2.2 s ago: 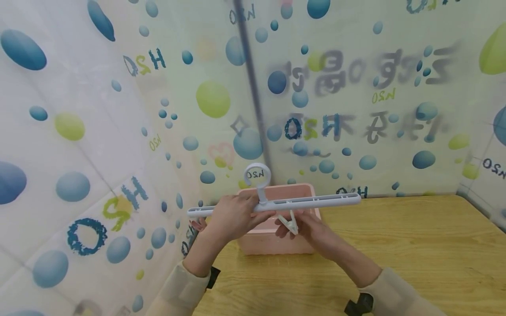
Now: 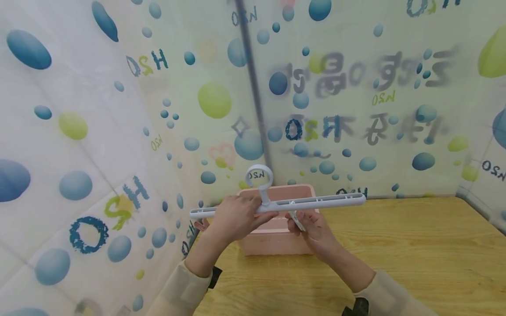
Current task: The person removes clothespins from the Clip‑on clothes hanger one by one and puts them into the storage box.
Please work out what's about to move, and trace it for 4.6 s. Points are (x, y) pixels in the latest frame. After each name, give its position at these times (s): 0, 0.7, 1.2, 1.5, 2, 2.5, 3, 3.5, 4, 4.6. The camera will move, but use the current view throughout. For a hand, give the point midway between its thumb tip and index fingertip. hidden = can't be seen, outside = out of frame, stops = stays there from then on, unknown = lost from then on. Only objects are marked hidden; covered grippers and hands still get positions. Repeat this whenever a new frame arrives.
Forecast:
white clothespin: (297, 221) (298, 219) (297, 218) (296, 217) (299, 213) (298, 213) (301, 212) (302, 211) hidden hidden
right hand: (287, 216) (289, 213) (289, 213) (289, 213) (291, 211) (291, 212) (296, 212) (297, 214) (295, 209) (294, 208)

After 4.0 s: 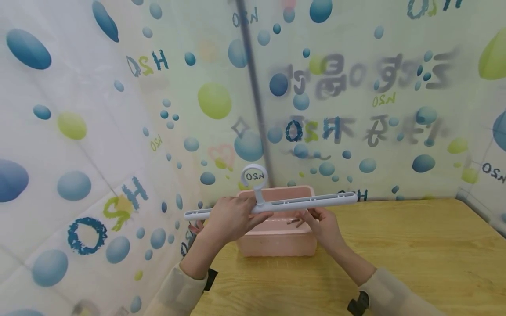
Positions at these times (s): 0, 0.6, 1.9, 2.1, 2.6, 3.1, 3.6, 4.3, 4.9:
right hand: (295, 210) (294, 210) (295, 203) (294, 204) (294, 208) (293, 210) (291, 216) (290, 218) (290, 221)

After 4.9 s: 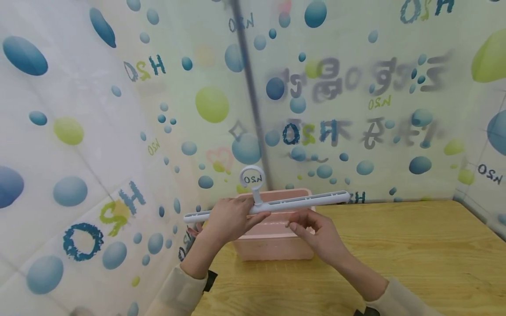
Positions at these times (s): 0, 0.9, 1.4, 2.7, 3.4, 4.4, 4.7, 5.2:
white clip-on clothes hanger: (263, 207) (264, 207) (264, 208) (268, 209) (269, 209) (273, 211) (275, 211) (278, 211)
pink clothespin: (193, 231) (193, 231) (193, 232) (196, 232) (197, 232) (201, 232) (203, 231) hidden
left hand: (255, 215) (256, 215) (255, 217) (259, 218) (262, 217) (268, 216) (267, 217) (258, 214)
right hand: (287, 223) (286, 225) (287, 217) (287, 206) (287, 212) (288, 216) (291, 216) (295, 214)

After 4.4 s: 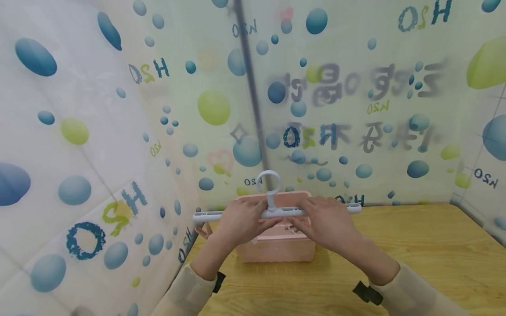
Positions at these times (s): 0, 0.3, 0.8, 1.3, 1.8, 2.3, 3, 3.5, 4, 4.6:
white clip-on clothes hanger: (274, 212) (277, 211) (280, 211) (287, 208) (290, 206) (292, 206) (293, 204) stops
pink clothespin: (203, 232) (206, 231) hidden hidden hidden hidden (225, 224) stops
left hand: (270, 216) (269, 217) (260, 215) (252, 208) (244, 203) (236, 202) (223, 200) (218, 212) stops
right hand: (290, 216) (292, 216) (296, 215) (303, 209) (306, 208) (308, 208) stops

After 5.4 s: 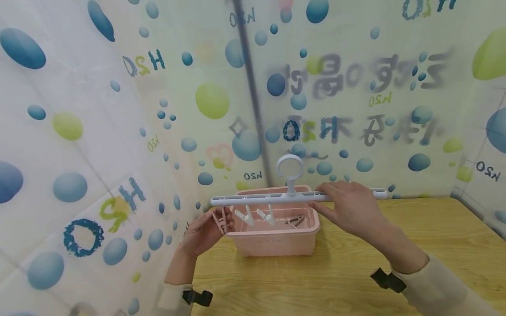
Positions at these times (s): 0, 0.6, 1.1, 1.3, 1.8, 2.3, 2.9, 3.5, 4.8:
pink clothespin: (221, 221) (220, 221) (221, 220) (221, 220) (222, 219) (223, 216) (226, 214) (227, 212) (232, 209)
left hand: (216, 209) (217, 212) (216, 215) (217, 214) (218, 210) (221, 207) (222, 206) (222, 209) (228, 206)

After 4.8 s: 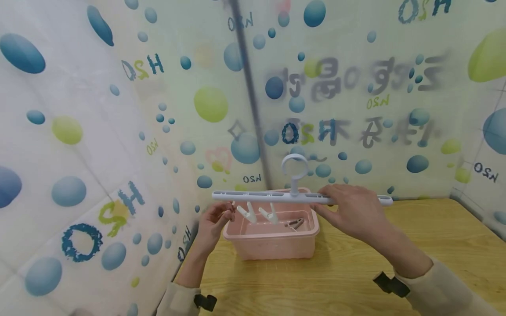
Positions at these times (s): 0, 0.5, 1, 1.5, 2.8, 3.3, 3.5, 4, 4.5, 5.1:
left hand: (227, 209) (238, 206) (245, 208) (246, 212) (240, 208) (241, 208) (241, 209) (240, 209) stops

